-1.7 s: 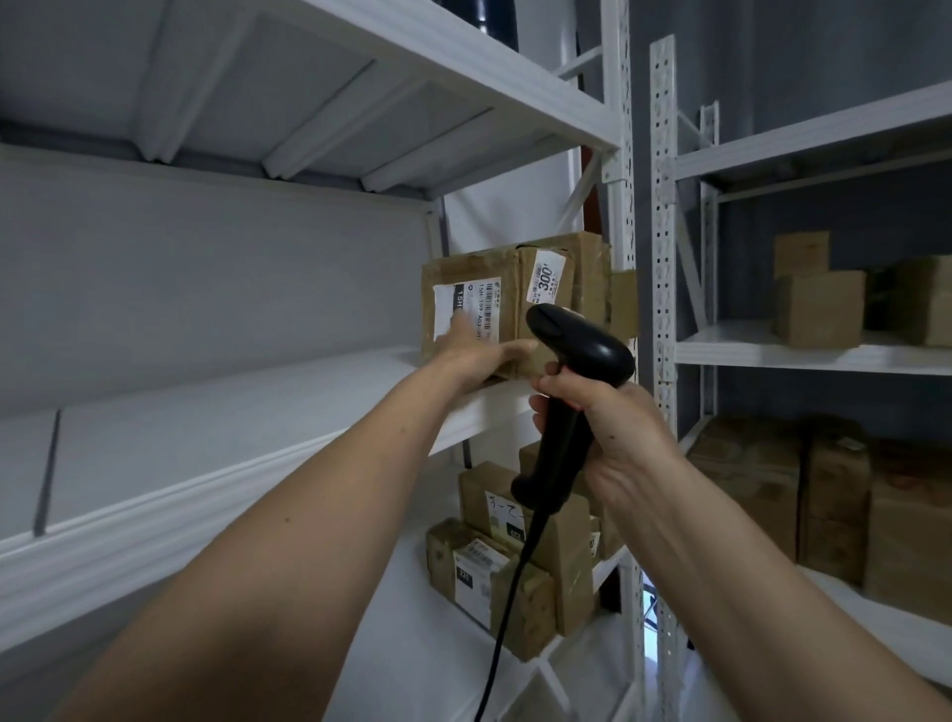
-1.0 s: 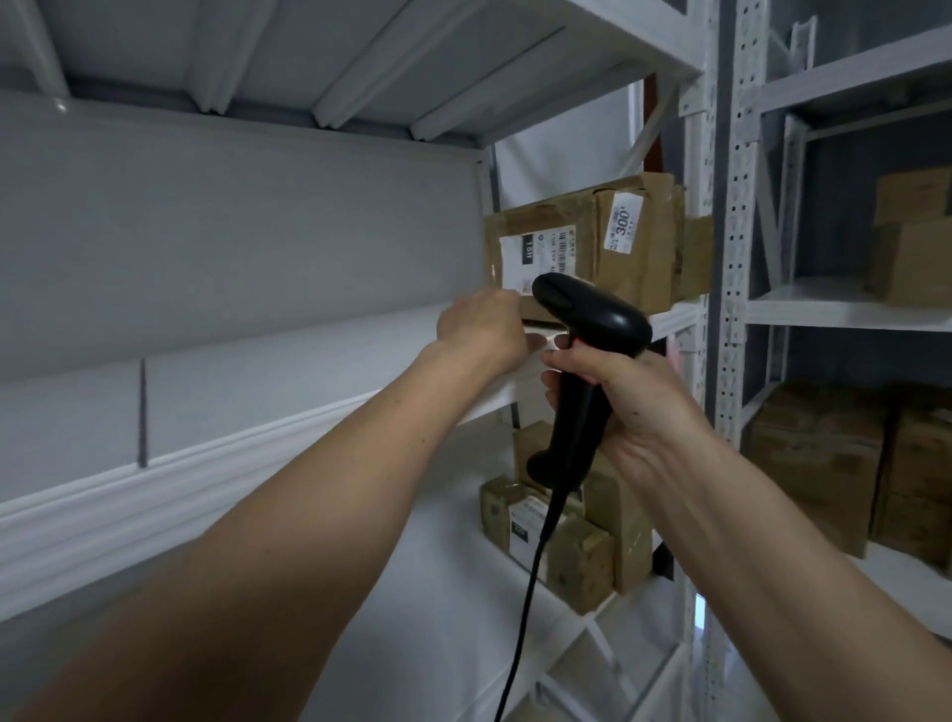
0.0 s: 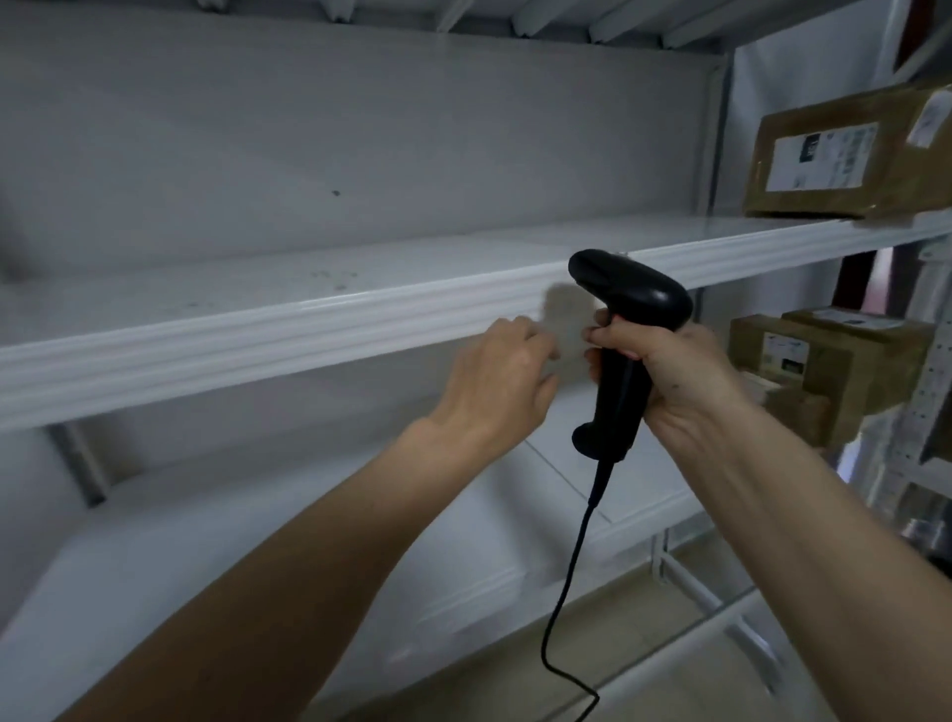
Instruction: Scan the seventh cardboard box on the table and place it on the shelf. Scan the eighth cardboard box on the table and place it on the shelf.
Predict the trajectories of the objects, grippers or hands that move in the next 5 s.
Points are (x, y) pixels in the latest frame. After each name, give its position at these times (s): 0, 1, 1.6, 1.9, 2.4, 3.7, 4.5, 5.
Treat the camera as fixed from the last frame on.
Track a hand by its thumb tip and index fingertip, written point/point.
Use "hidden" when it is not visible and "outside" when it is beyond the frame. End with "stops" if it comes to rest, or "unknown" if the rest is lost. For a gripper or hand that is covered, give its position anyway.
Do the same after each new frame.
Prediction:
black corded barcode scanner: (626, 330) outside hidden hidden outside outside outside outside
left hand: (548, 372)/(551, 349) outside unknown
right hand: (583, 337)/(593, 318) outside unknown

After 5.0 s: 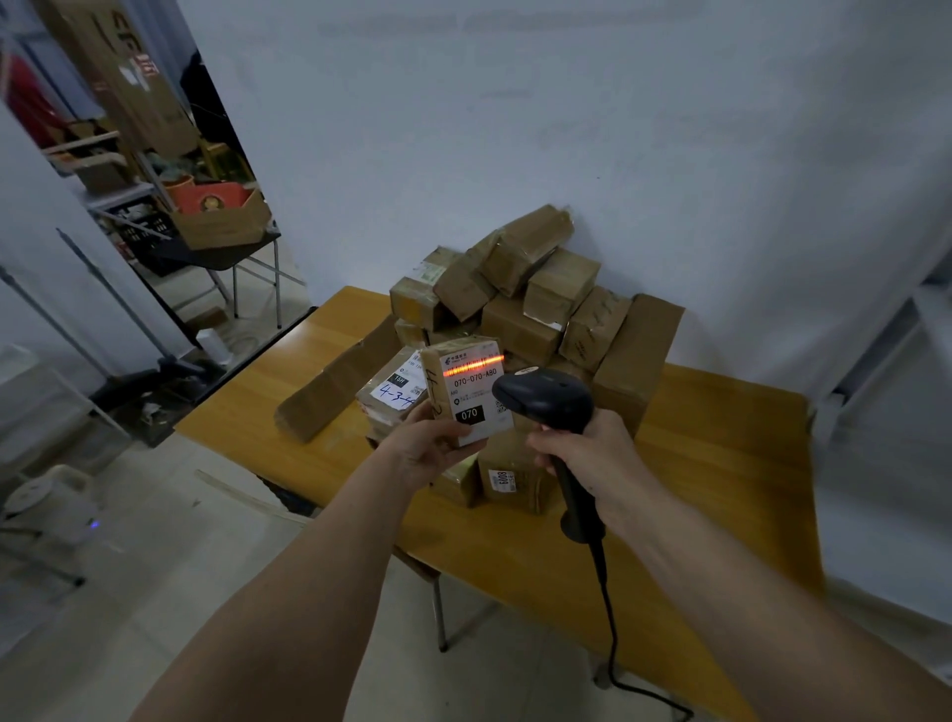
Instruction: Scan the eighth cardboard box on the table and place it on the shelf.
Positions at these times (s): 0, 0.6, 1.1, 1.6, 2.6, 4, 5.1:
black corded barcode scanner: (561, 432) (581, 431) (718, 514) outside hidden hidden hidden
small cardboard box with white 070 label: (467, 389) (488, 374) (629, 425) outside hidden hidden hidden
left hand: (472, 439)/(459, 402) (494, 427)/(482, 389) (611, 480)/(604, 427) outside/(931, 682) unknown
right hand: (529, 441)/(528, 436) (548, 445)/(548, 440) (667, 509)/(676, 507) outside unknown

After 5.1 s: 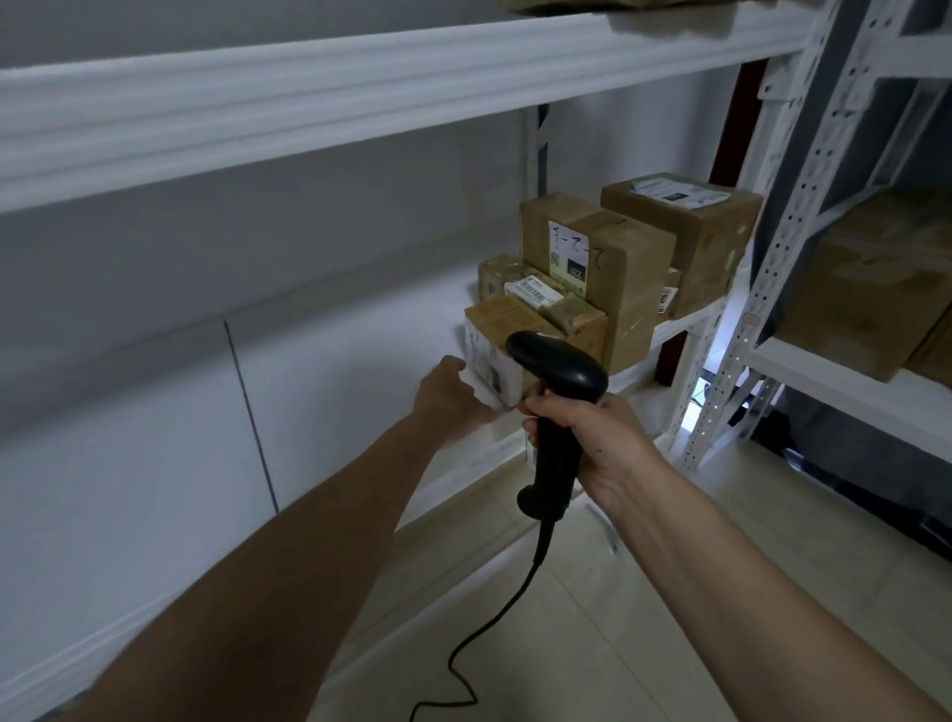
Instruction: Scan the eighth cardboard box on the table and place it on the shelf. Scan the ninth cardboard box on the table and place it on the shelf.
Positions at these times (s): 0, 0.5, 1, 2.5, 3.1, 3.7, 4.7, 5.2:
black corded barcode scanner: (558, 405) (271, 493) outside hidden hidden outside outside outside
left hand: (497, 414)/(463, 367) (223, 497)/(207, 462) outside unknown
right hand: (524, 409)/(530, 394) (221, 518)/(229, 499) outside unknown

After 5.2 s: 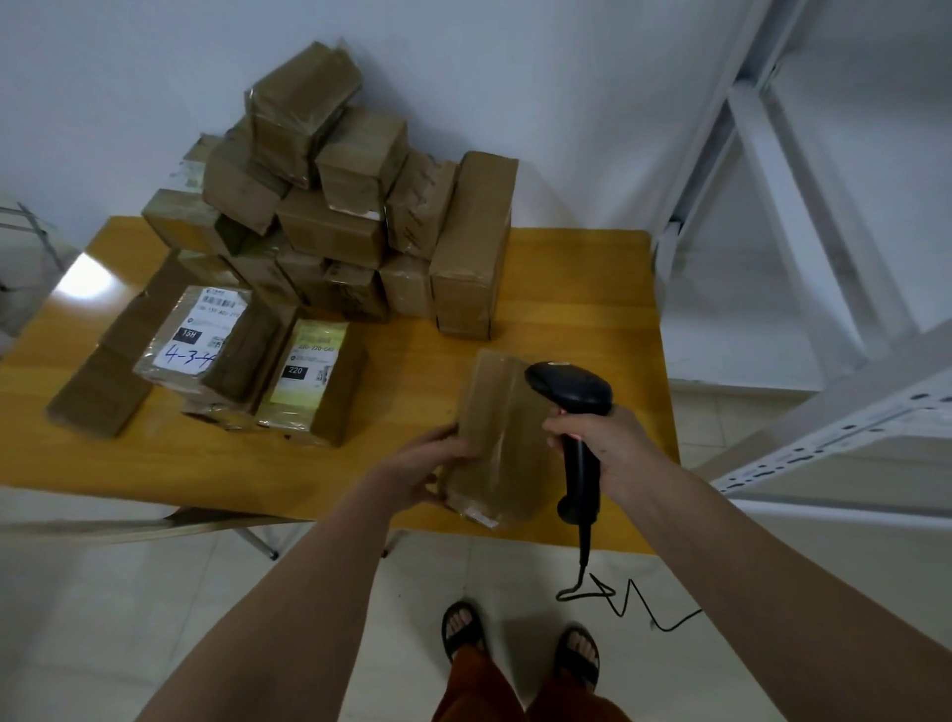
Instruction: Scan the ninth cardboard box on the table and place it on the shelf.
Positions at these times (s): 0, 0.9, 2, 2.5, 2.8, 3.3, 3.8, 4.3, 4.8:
black corded barcode scanner: (577, 421) (603, 398) (567, 367) (605, 436) (751, 553) outside outside outside hidden
medium cardboard box with blue-marked white label: (498, 438) (483, 371) (448, 310) (508, 359) (618, 473) (933, 719) outside outside hidden
left hand: (486, 452)/(469, 438) (485, 430)/(426, 356) (437, 385)/(400, 296) (484, 436)/(464, 335) (566, 530)/(550, 406) outside/(778, 618) outside outside outside
right hand: (539, 429)/(547, 421) (563, 399)/(566, 400) (518, 373)/(521, 352) (562, 440)/(574, 430) (698, 543)/(711, 538) outside outside outside unknown

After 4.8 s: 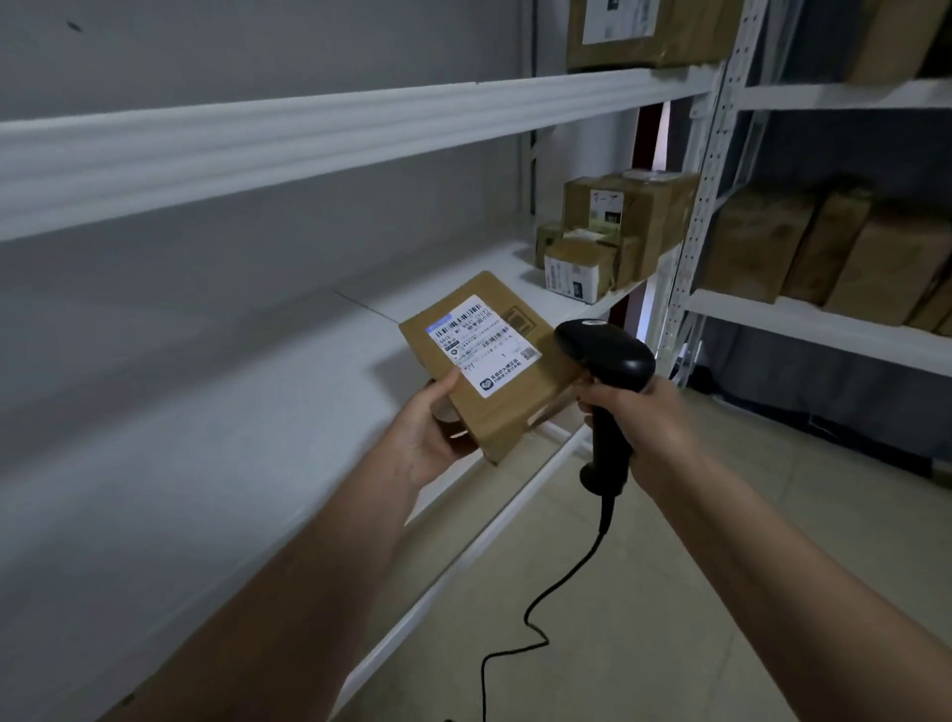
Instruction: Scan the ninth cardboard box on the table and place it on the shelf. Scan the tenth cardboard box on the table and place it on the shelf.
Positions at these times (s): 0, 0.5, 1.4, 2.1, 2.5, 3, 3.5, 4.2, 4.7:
black corded barcode scanner: (610, 386) (622, 262) (623, 249) (456, 345) (178, 637) outside hidden hidden hidden
medium cardboard box with blue-marked white label: (488, 359) (531, 288) (547, 266) stops
left hand: (471, 374)/(474, 372) (518, 299)/(528, 299) (584, 299)/(548, 264) (392, 423)/(348, 391) outside unknown
right hand: (576, 395)/(585, 382) (603, 263)/(607, 256) (605, 254)/(607, 247) (437, 367)/(432, 356) (133, 720)/(129, 692) unknown

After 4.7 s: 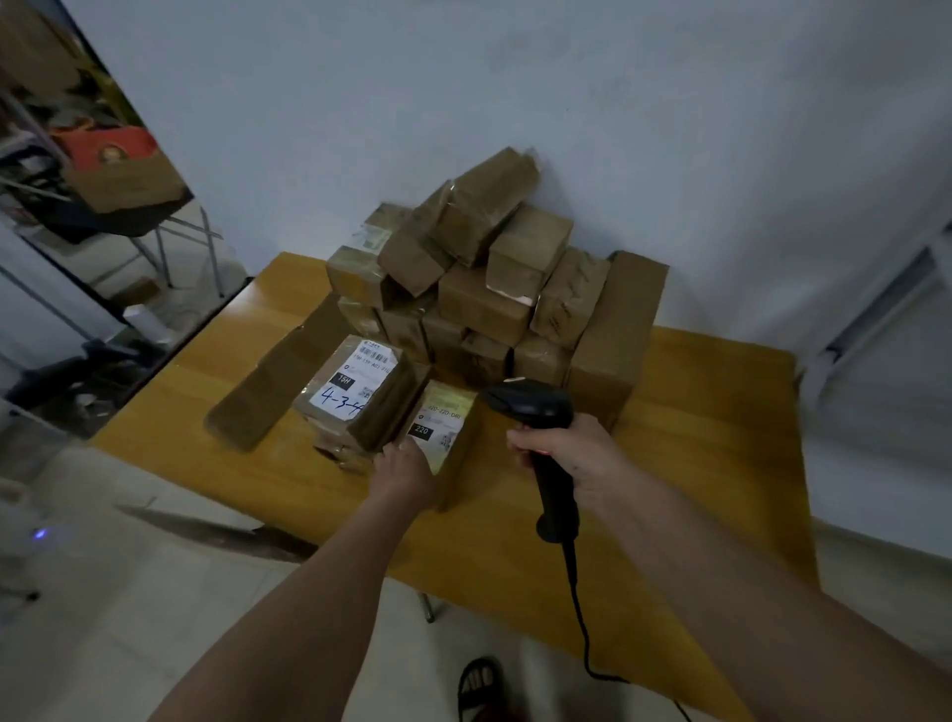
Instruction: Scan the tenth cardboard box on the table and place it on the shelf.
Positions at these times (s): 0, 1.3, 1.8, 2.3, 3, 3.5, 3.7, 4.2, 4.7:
black corded barcode scanner: (544, 436) (653, 371) (683, 379) (797, 440) outside hidden hidden hidden hidden
taped cardboard box with yellow 220 label: (439, 429) (533, 269) (556, 266) (678, 358) outside outside hidden hidden hidden
left hand: (439, 486)/(404, 439) (549, 345)/(476, 304) (580, 346)/(504, 300) (676, 408)/(633, 365) outside outside unknown
right hand: (501, 441)/(511, 438) (597, 360)/(603, 364) (625, 369)/(622, 374) (735, 424)/(748, 415) outside unknown

